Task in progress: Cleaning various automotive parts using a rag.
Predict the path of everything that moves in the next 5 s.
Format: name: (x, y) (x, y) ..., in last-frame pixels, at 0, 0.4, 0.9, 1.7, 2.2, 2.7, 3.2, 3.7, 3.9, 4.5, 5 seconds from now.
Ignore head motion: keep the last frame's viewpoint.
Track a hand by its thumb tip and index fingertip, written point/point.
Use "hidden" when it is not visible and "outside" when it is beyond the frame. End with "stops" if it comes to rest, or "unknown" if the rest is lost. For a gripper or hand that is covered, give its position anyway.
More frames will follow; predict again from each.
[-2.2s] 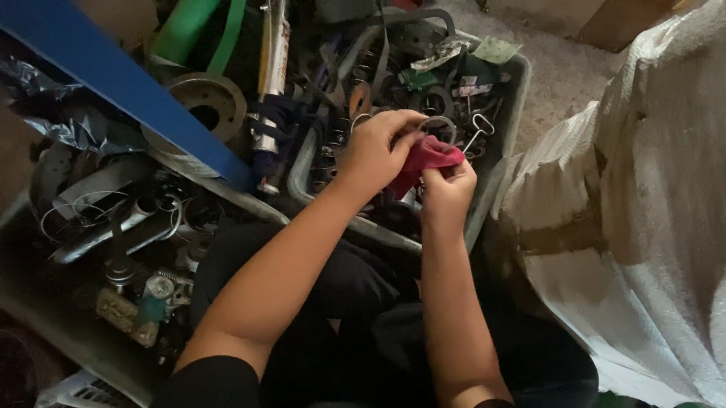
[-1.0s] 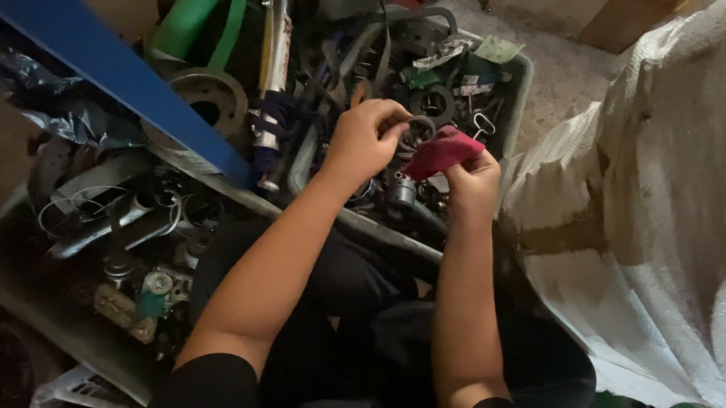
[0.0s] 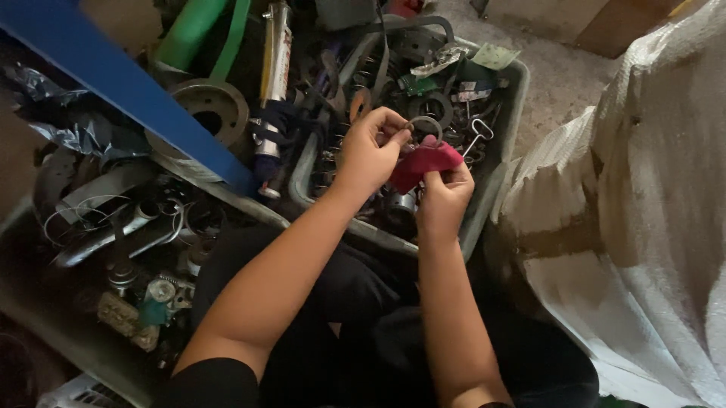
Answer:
red rag: (424, 163) (420, 171) (426, 164) (440, 159) (426, 150) (445, 155) (433, 158) (437, 152) (438, 154) (444, 151) (437, 163)
dark metal bearing race ring: (423, 133) (422, 146) (423, 138) (432, 136) (420, 127) (411, 132) (417, 146) stops
left hand: (409, 131)/(407, 130) (407, 143)/(407, 142) (408, 138)/(405, 138) (410, 142)/(409, 134) (411, 127)/(425, 119) (405, 130)/(419, 115) (399, 155)/(420, 136) (414, 149)/(416, 135) (407, 139)/(412, 126) (405, 141)/(408, 135) (408, 136)/(408, 133)
right hand: (427, 161)/(433, 141) (419, 164)/(424, 147) (427, 158)/(432, 140) (444, 154)/(449, 135) (414, 162)/(420, 149) (442, 147)/(452, 128) (428, 168)/(428, 150) (427, 164)/(428, 148) (428, 156)/(434, 144) (440, 156)/(446, 139) (437, 155)/(444, 143)

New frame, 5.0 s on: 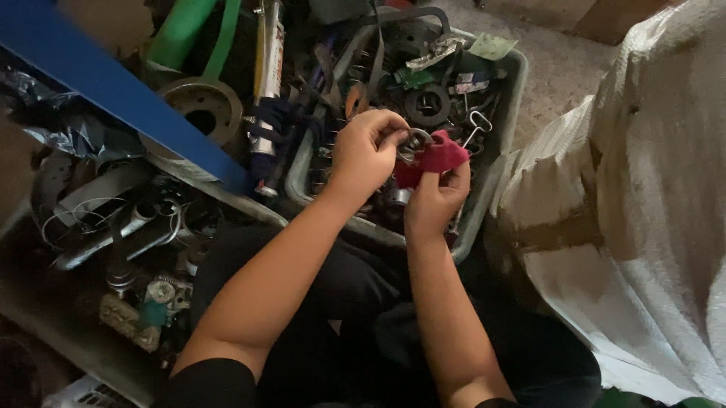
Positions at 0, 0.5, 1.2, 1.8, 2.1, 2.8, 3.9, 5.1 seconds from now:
red rag: (434, 159) (438, 153) (428, 158) (422, 162) (435, 158) (416, 159) (423, 155) (429, 156)
dark metal bearing race ring: (415, 145) (404, 115) (422, 137) (408, 144) (388, 128) (407, 142) (420, 129) (409, 145)
left hand: (403, 132)/(404, 129) (388, 113)/(392, 114) (407, 132)/(408, 128) (387, 132)/(402, 123) (372, 119)/(381, 107) (397, 132)/(397, 126) (402, 124)/(397, 126) (399, 130)/(398, 123)
right hand: (434, 150)/(441, 138) (437, 150)/(445, 131) (413, 158)/(425, 144) (415, 163)/(423, 143) (434, 168)/(435, 143) (418, 150)/(422, 134) (413, 153)/(420, 140) (427, 150)/(430, 135)

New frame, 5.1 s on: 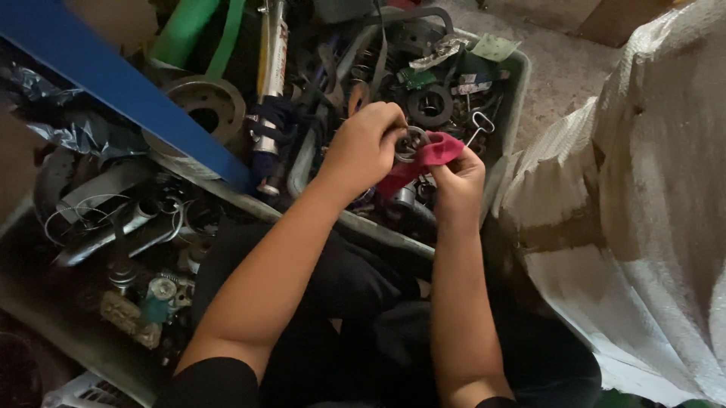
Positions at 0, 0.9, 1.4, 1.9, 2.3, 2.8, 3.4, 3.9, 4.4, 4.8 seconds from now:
red rag: (429, 155) (441, 147) (452, 165) (451, 156) (458, 145) (452, 147) (451, 147) (455, 144) (445, 149) (434, 156)
dark metal bearing race ring: (410, 144) (424, 138) (367, 129) hidden hidden hidden hidden hidden hidden hidden
tapered roller bearing: hidden hidden hidden hidden hidden hidden (384, 119) (434, 137) (436, 137) (441, 148)
left hand: (400, 129)/(399, 123) (413, 140)/(415, 132) (377, 137)/(359, 115) (362, 146)/(360, 137) (383, 164)/(374, 128) (381, 176)/(378, 133) (382, 171)/(388, 123) (428, 156)/(448, 110) (422, 157)/(434, 101) (408, 137)/(403, 112)
right hand: (427, 150)/(430, 135) (434, 147)/(435, 136) (457, 159)/(456, 153) (462, 151)/(462, 143) (480, 143)/(479, 128) (469, 144)/(467, 133) (467, 141)/(464, 133) (468, 145)/(450, 123) (441, 144)/(442, 131) (436, 145)/(440, 132)

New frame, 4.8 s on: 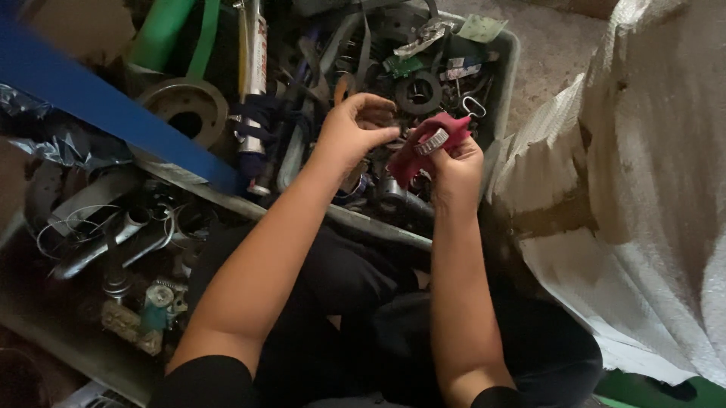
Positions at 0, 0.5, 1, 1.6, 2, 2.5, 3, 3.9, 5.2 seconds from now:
red rag: (424, 148) (429, 140) (428, 142) (420, 138) (424, 137) (429, 134) (424, 137) (423, 134) (447, 147)
tapered roller bearing: (431, 139) (458, 131) (460, 132) (445, 131) (427, 135) (424, 131) (422, 129) (426, 130) (358, 129)
left hand: (397, 130)/(390, 105) (397, 132)/(402, 135) (397, 138)/(394, 123) (388, 112)/(388, 122) (399, 123)/(412, 119) (411, 131)/(404, 120) (404, 137)/(399, 122) (415, 145)/(402, 129) (363, 143)/(357, 127)
right hand: (426, 136)/(430, 123) (452, 130)/(457, 117) (455, 132)/(463, 118) (442, 132)/(453, 120) (425, 140)/(429, 125) (425, 138)/(431, 128) (423, 140)/(419, 130) (438, 136)/(427, 126) (447, 155)/(450, 143)

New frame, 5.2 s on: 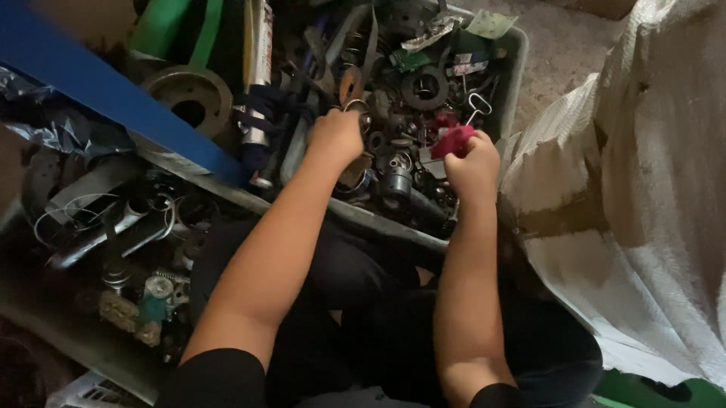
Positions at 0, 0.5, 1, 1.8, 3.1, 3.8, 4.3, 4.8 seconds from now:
red rag: (453, 142) (453, 149) (476, 136) (471, 134) (409, 138) (398, 151) (415, 144) (421, 142)
thin shiny metal ring: (356, 112) (356, 112) (356, 112) (367, 116) (396, 115) (404, 125) (358, 125) (358, 125)
small metal bearing: hidden hidden hidden hidden hidden hidden (361, 133) (420, 123)
left hand: (367, 136)/(362, 120) (358, 163)/(343, 147) (351, 127)/(341, 117) (359, 124)/(348, 94) (380, 114)/(367, 109) (387, 125)/(376, 121) (349, 122)/(342, 120) (408, 123)/(410, 117)
right hand: (452, 150)/(455, 138) (453, 158)/(455, 148) (509, 140)/(499, 122) (501, 136)/(482, 106) (396, 147)/(401, 130) (401, 156)/(404, 137) (421, 141)/(419, 126) (429, 146)/(426, 123)

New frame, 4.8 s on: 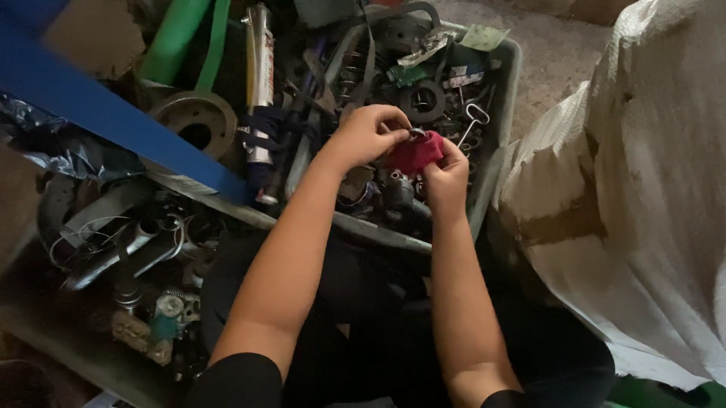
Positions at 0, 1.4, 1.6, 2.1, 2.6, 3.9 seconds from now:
red rag: (417, 153) (439, 153) (457, 149) (431, 152) (428, 144) (420, 144)
small metal bearing: (416, 135) (422, 131) (420, 119) (441, 128) (450, 126) (430, 133)
right hand: (425, 156)/(422, 135) (453, 135)/(443, 129) (470, 137)/(463, 125) (442, 138)/(440, 134) (455, 136)/(468, 139) (434, 142)/(443, 146)

